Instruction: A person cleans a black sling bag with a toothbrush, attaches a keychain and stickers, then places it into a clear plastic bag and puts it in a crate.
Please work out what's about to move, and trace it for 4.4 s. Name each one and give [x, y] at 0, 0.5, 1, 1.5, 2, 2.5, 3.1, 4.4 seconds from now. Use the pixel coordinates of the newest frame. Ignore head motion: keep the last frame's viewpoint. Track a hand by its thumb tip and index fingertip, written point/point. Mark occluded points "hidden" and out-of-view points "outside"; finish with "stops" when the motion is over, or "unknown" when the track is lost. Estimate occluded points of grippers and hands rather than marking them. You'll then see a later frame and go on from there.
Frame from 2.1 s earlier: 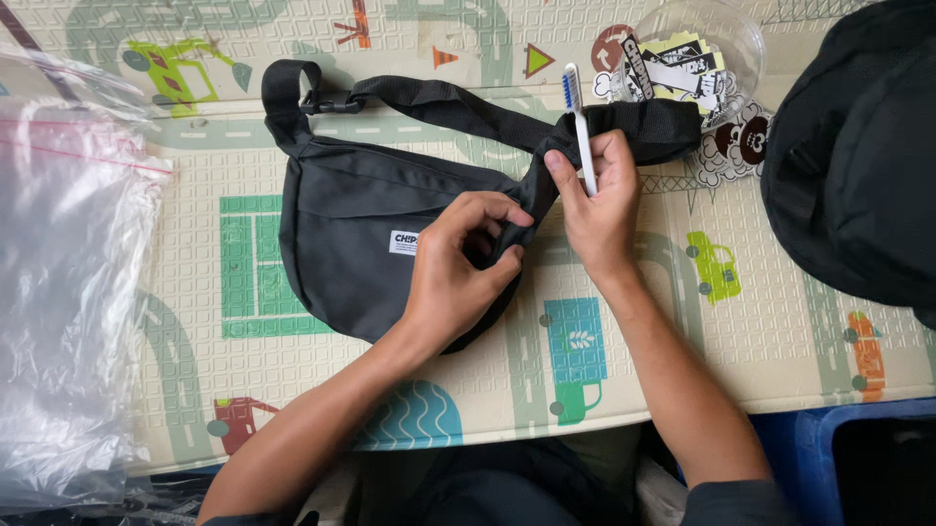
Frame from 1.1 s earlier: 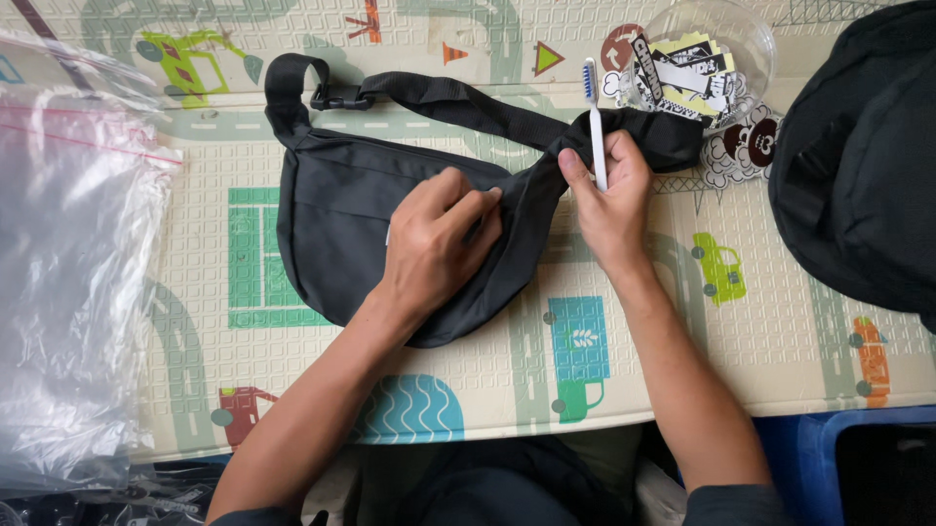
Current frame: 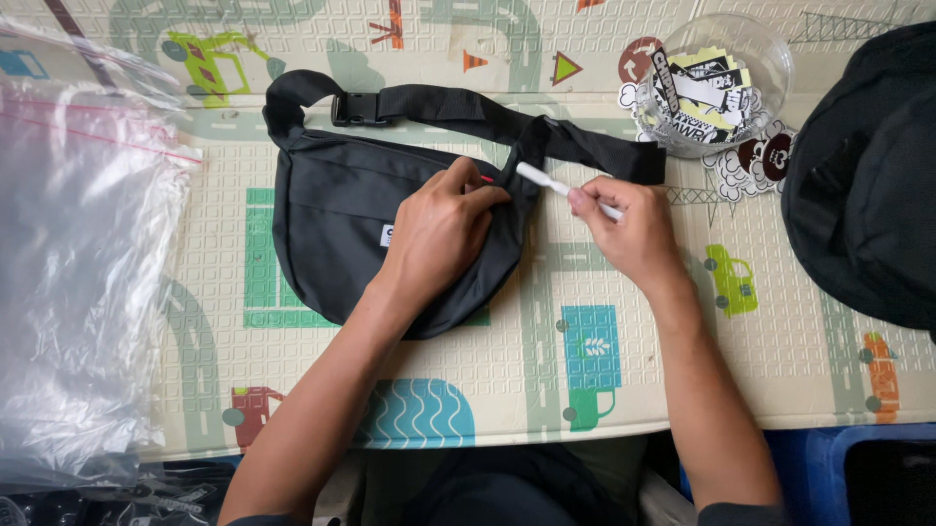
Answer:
white toothbrush: [567, 191] [558, 221] [554, 215] [575, 176] [564, 177] [532, 213] [547, 193] [526, 248]
left hand: [480, 205]/[500, 201] [481, 223]/[497, 213] [491, 233]/[492, 228] [454, 205]/[475, 198] [454, 205]/[483, 209] [451, 200]/[474, 204] [450, 199]/[474, 202] [444, 194]/[460, 197]
right hand: [571, 193]/[574, 214] [566, 214]/[563, 235] [563, 212]/[562, 228] [585, 181]/[586, 203] [569, 180]/[569, 202] [542, 217]/[542, 241] [560, 198]/[557, 221] [536, 239]/[536, 263]

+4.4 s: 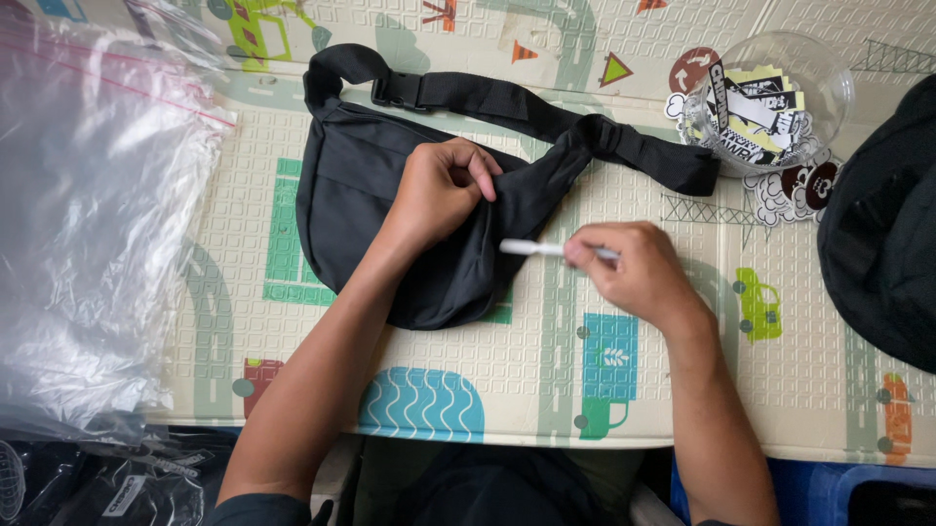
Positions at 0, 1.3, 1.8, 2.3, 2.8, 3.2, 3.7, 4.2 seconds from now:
black sling bag: [409, 213] [409, 212] [432, 187] [425, 186] [439, 190] [451, 201] [441, 207] [460, 203]
white toothbrush: [559, 250] [547, 256] [600, 177] [604, 167] [577, 179] [580, 214] [577, 190] [557, 212]
left hand: [480, 186]/[497, 191] [491, 163]/[503, 168] [523, 256]/[505, 226] [495, 183]/[504, 198] [545, 189]/[528, 204] [546, 190]/[528, 205] [508, 182]/[498, 193] [497, 167]/[489, 187]
right hand: [570, 242]/[567, 266] [545, 250]/[542, 247] [616, 187]/[611, 181] [618, 172]/[614, 166] [570, 206]/[568, 212] [565, 224]/[577, 242] [587, 192]/[583, 231] [564, 210]/[572, 245]

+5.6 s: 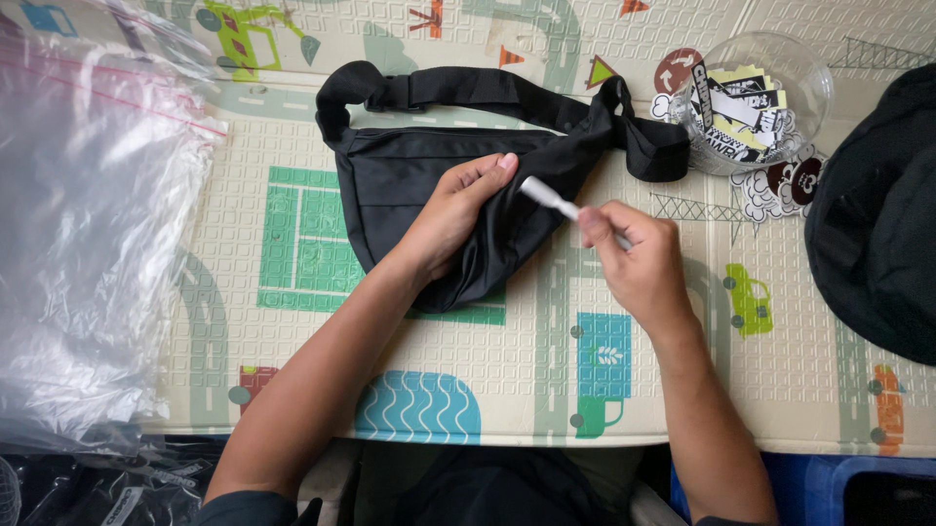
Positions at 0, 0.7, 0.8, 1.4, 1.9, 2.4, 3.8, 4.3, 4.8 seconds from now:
black sling bag: [450, 209] [451, 209] [451, 209] [457, 202] [450, 204] [469, 200] [488, 200] [491, 207] [487, 212]
white toothbrush: [575, 213] [557, 237] [572, 212] [543, 264] [550, 273] [588, 204] [559, 247] [575, 253] [622, 192]
left hand: [515, 162]/[516, 191] [493, 151]/[500, 184] [493, 156]/[503, 190] [522, 169]/[519, 192] [532, 179]/[530, 203] [513, 294]/[501, 286] [503, 181]/[523, 175] [520, 203]/[537, 190] [516, 179]/[531, 205]
right hand: [586, 214]/[584, 249] [562, 226]/[581, 261] [576, 207]/[581, 241] [548, 261]/[555, 292] [554, 277]/[560, 296] [567, 228]/[574, 247] [569, 250]/[572, 290] [583, 251]/[588, 301] [638, 194]/[625, 240]

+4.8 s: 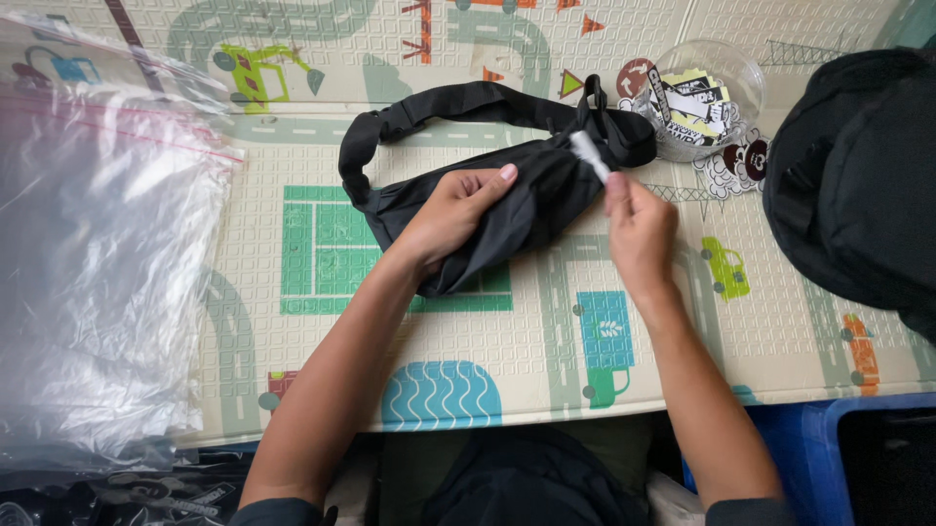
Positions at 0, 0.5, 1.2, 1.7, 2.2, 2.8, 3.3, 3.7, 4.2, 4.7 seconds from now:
black sling bag: [490, 205] [497, 210] [502, 204] [528, 188] [528, 195] [528, 194] [524, 199] [562, 103] [551, 111] [556, 126]
white toothbrush: [605, 175] [619, 214] [583, 241] [621, 178] [571, 241] [638, 208] [646, 192] [707, 61] [576, 196] [569, 203]
left hand: [513, 173]/[528, 195] [536, 189]/[550, 194] [542, 194]/[558, 189] [534, 189]/[536, 197] [530, 184]/[551, 193] [530, 183]/[549, 189] [566, 237]/[577, 229] [554, 220]/[541, 196] [531, 169]/[533, 179] [501, 154]/[511, 160]
right hand: [620, 175]/[614, 218] [644, 214]/[630, 269] [568, 255]/[576, 267] [600, 191]/[605, 227] [586, 244]/[588, 293] [657, 213]/[641, 262] [626, 209]/[640, 187] [635, 84]/[660, 71] [594, 188]/[586, 229] [586, 207]/[580, 240]

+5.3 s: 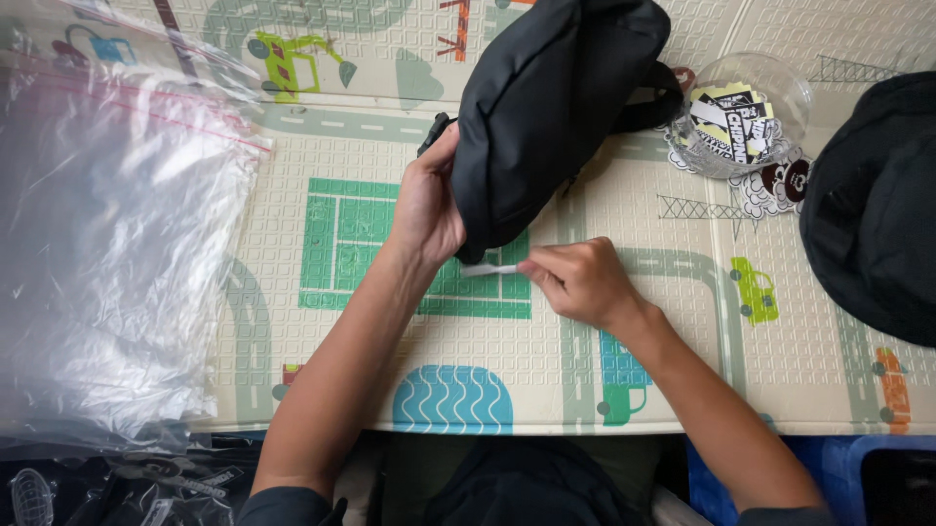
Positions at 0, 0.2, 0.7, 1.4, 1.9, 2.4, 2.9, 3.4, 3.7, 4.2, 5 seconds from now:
black sling bag: [544, 117] [543, 110] [465, 110] [517, 150] [504, 159] [511, 178] [560, 257] [557, 267] [554, 267] [539, 271] [528, 277]
white toothbrush: [512, 269] [516, 253] [560, 210] [690, 98] [649, 208] [661, 137] [667, 130] [562, 237] [630, 155] [604, 196] [604, 200]
left hand: [461, 131]/[478, 126] [461, 136]/[477, 127] [339, 113]/[393, 79] [606, 247]/[599, 174] [555, 200]/[567, 174] [490, 132]/[457, 175] [502, 196]/[466, 162] [479, 239]/[448, 185] [470, 210]/[457, 168] [498, 181]/[535, 127] [455, 120]/[456, 124]
right hand: [522, 258]/[548, 282] [522, 252]/[538, 273] [517, 246]/[547, 235] [652, 149]/[671, 152] [637, 226]/[652, 244] [615, 181]/[644, 181] [657, 175]/[675, 185] [565, 254]/[589, 273] [637, 163]/[635, 159] [575, 227]/[601, 192] [599, 207]/[598, 188]

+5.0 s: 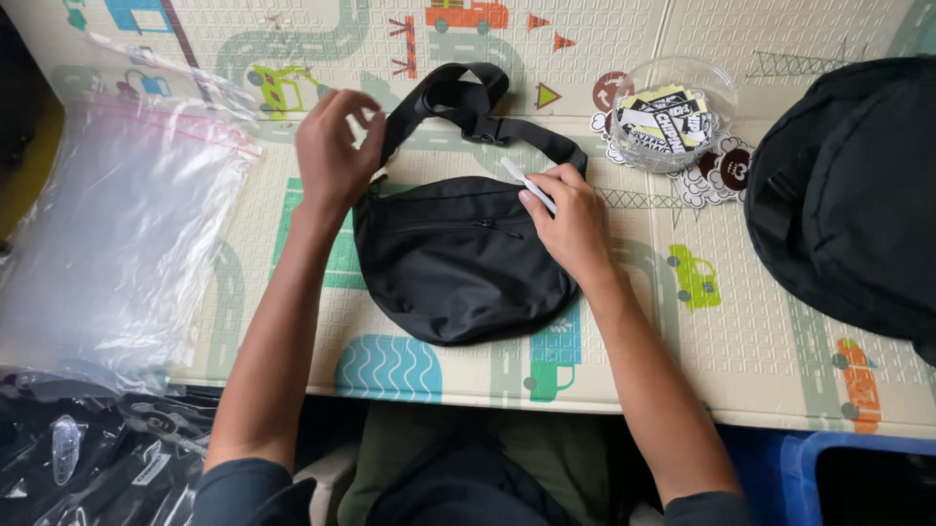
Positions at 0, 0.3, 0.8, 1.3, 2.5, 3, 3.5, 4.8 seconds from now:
black sling bag: [465, 257] [468, 260] [466, 258] [469, 254] [474, 253] [475, 254] [462, 236] [481, 235]
white toothbrush: [532, 187] [533, 187] [535, 182] [538, 175] [493, 180] [499, 187] [525, 165] [496, 198]
left hand: [379, 112]/[379, 115] [352, 143]/[342, 141] [381, 160]/[362, 174] [380, 201]/[362, 181] [396, 215]/[377, 182] [374, 213]/[364, 172] [375, 207]/[363, 139] [419, 198]/[411, 197]
right hand: [526, 193]/[528, 177] [525, 193]/[528, 179] [524, 187]/[527, 176] [530, 179]/[534, 166] [495, 183]/[487, 174] [511, 190]/[506, 184] [531, 173]/[533, 173] [504, 200]/[510, 200]

